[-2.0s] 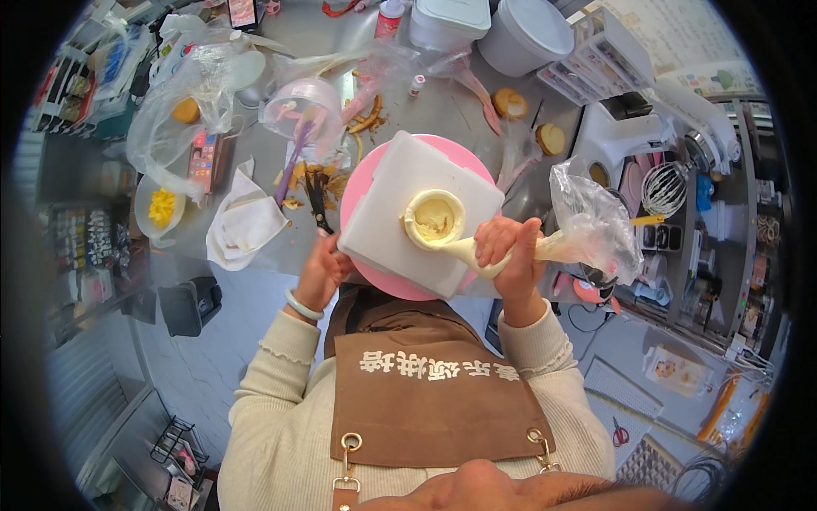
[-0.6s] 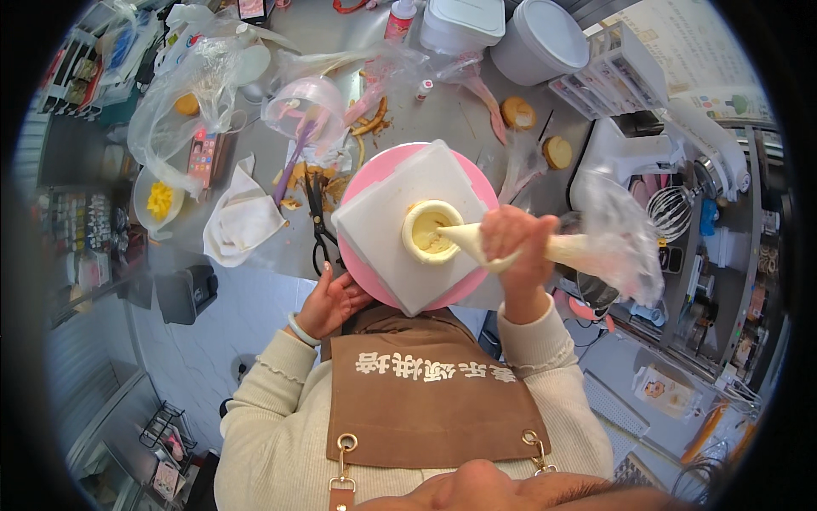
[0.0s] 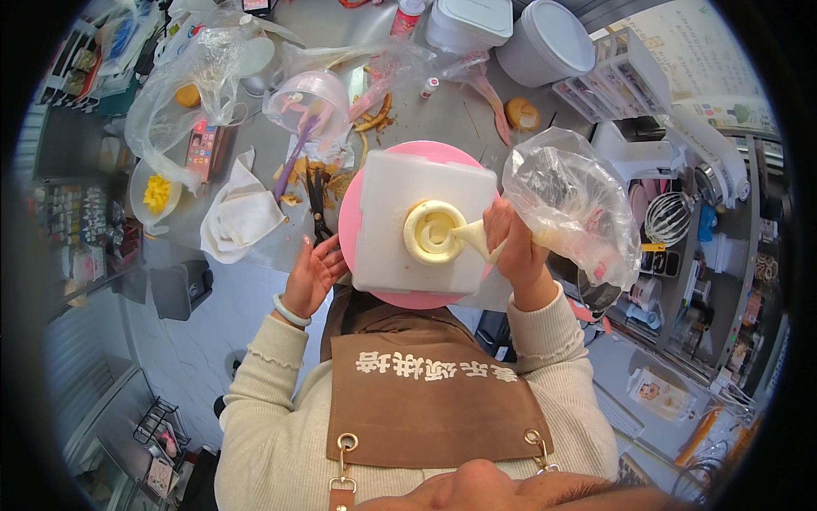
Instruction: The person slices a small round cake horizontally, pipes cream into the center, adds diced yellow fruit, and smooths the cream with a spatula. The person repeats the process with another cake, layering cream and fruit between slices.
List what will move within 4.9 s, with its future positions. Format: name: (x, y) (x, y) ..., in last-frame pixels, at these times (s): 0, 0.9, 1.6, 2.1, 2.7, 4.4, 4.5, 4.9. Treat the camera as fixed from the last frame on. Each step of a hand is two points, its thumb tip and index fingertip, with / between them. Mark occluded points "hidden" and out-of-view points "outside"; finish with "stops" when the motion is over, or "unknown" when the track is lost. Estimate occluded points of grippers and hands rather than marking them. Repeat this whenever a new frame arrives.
piping bag of cream: (523, 235) (576, 253) (524, 235) stops
long spatula with pink handle: hidden hidden hidden (552, 294) (571, 295) (246, 218) (235, 225) (213, 233)
white wiping cloth: (240, 213) (240, 213) (240, 213) (240, 213) (240, 213) (230, 246) (226, 248) (220, 243)
left hand: (303, 236)/(344, 235) (298, 233)/(331, 235) (285, 226)/(289, 220) (274, 189)/(270, 183) (259, 210)/(273, 216) (214, 248)/(233, 231) (210, 258)/(229, 240) (224, 231)/(231, 227)
right hand: (516, 213)/(499, 244) (585, 243)/(564, 249) (502, 279)/(514, 267) (530, 322)/(530, 317) (571, 294)/(577, 291) (287, 271)/(289, 276) (268, 268)/(270, 271) (244, 284)/(247, 292)

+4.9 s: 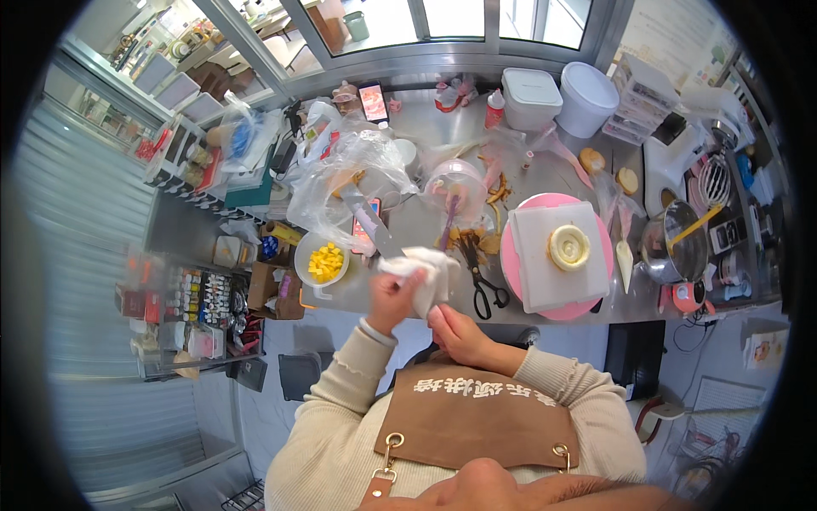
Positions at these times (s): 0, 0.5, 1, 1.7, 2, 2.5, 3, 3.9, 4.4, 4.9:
long spatula with pink handle: (408, 273) (506, 324) (618, 307) (622, 297) (625, 295) (625, 301) (622, 320) (679, 250) (682, 245) (689, 248)
white wiping cloth: (421, 275) (401, 233) (419, 268) stops
left hand: (417, 272)/(421, 270) (396, 242)/(399, 243) (484, 233)/(487, 231) (471, 274)/(476, 265) (470, 266)/(481, 258) (468, 266)/(483, 261) (472, 276)/(490, 276) (476, 288)/(486, 287) (412, 283)/(434, 294) (310, 284)/(310, 292)
right hand: (432, 316)/(429, 328) (550, 367)/(549, 373) (626, 340)/(630, 314) (630, 318)/(627, 293) (632, 315)/(630, 290) (633, 321)/(630, 296) (634, 340)/(640, 315) (677, 266)/(683, 249) (664, 228)/(672, 205) (464, 262)/(457, 241)

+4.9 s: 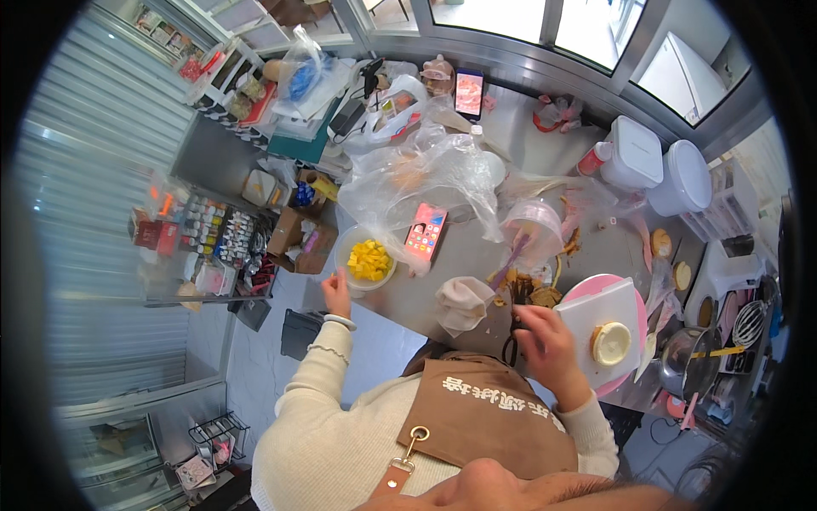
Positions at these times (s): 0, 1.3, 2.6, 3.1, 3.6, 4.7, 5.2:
clear plastic bowl of diced mango: (366, 259) (537, 334) (547, 334) (573, 340) (564, 340) (552, 343) (550, 346)
handful of diced mango: hidden (521, 326) (606, 340) (616, 347) (616, 347) (612, 347) (610, 343)
left hand: (343, 268)/(340, 274) (498, 345)/(483, 356) (511, 340)/(491, 353) (534, 348)/(510, 355) (533, 340)/(510, 349) (513, 337)/(494, 349) (507, 338)/(487, 351)
right hand: (521, 335)/(522, 312) (531, 304)/(521, 311) (643, 323)/(615, 326) (535, 354)/(538, 327) (531, 310)/(515, 323) (631, 324)/(612, 328) (608, 346)/(610, 334)

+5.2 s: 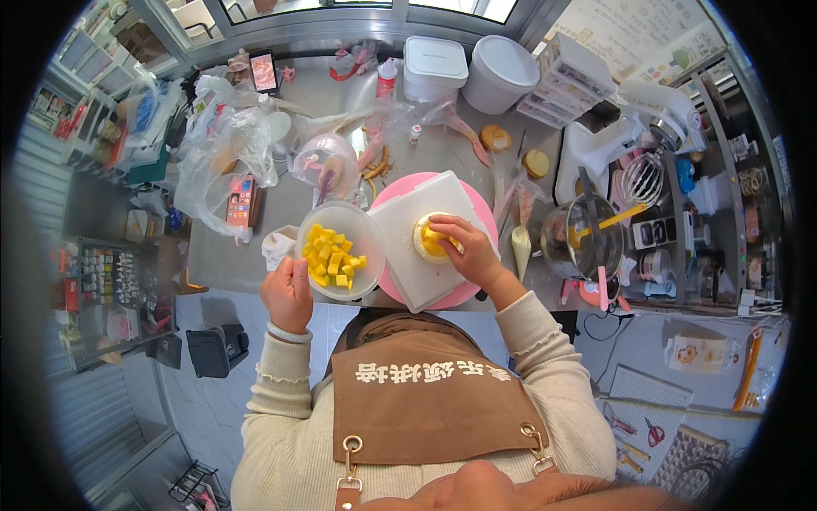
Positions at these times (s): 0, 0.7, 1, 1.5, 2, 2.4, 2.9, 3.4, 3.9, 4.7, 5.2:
piping bag of cream: (521, 238) (521, 238) (521, 238) (521, 238) (521, 238) (521, 238) (521, 238) (521, 238) (524, 222) (553, 282) (517, 244)
clear plastic bowl of diced mango: (341, 250) (334, 251) (332, 251) (291, 256) (233, 274) (224, 269) (225, 267) stops
left hand: (303, 259)/(297, 281) (296, 259)/(291, 281) (292, 261)/(286, 283) (242, 280)/(262, 286) (204, 308)/(222, 298) (207, 302)/(224, 293) (212, 299)/(220, 299) (319, 258)/(317, 249) (382, 250)/(376, 227) (521, 344)/(544, 308) (358, 267)/(380, 272)
right hand: (440, 242)/(433, 228) (436, 245)/(436, 241) (438, 237)/(433, 232) (462, 244)/(460, 236) (451, 233)/(447, 223) (462, 223)/(456, 211) (608, 403)/(385, 416) (522, 246)/(530, 241) (515, 220)/(520, 221) (578, 286)/(555, 292) (550, 233)/(520, 261)

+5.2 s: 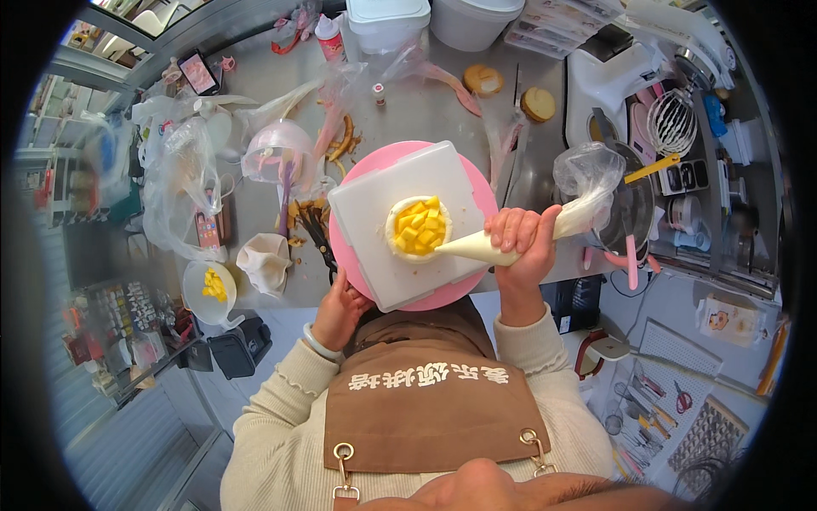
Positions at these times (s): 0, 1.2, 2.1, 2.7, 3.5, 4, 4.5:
piping bag of cream: (517, 239) (526, 223) (503, 224) (495, 193) (580, 214) (531, 204) (531, 204)
small round cake with cream: (417, 227) (424, 231) (427, 230) (432, 232) (413, 229) (399, 223) (409, 219)
long spatula with pink handle: (625, 217) (625, 217) (625, 217) (625, 217) (625, 217) (625, 217) (622, 185)
left hand: (338, 268)/(366, 266) (300, 255)/(337, 253) (324, 271)/(365, 272) (310, 267)/(347, 261) (300, 259)/(338, 253) (306, 255)/(340, 255) (331, 285)/(362, 276)
right hand: (564, 210)/(526, 251) (568, 196)/(536, 244) (537, 200)/(503, 251) (505, 167)/(494, 219) (567, 204)/(556, 223) (575, 212)/(585, 196) (618, 199)/(620, 172)

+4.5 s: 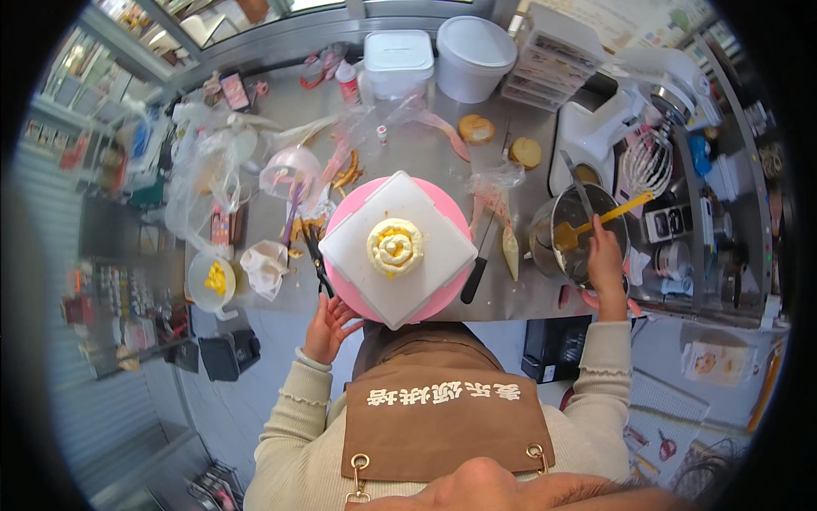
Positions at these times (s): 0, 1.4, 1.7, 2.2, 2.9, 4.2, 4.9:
small round cake with cream: (396, 247) (401, 248) (401, 248) (401, 248) (408, 239) stops
long spatula with pink handle: (594, 224) (458, 228) (438, 227) (391, 227) (394, 230) (363, 219) (402, 239)
left hand: (319, 292)/(348, 292) (384, 260)/(380, 255) (380, 262)/(379, 253) (383, 261)/(383, 253) (331, 300)/(349, 296) (352, 302)/(369, 298) (339, 302)/(358, 300)
right hand: (592, 239)/(595, 214) (526, 230)/(465, 214) (506, 226)/(441, 216) (456, 222)/(386, 220) (415, 251)/(402, 235) (397, 224)/(379, 217) (425, 251)/(406, 235)

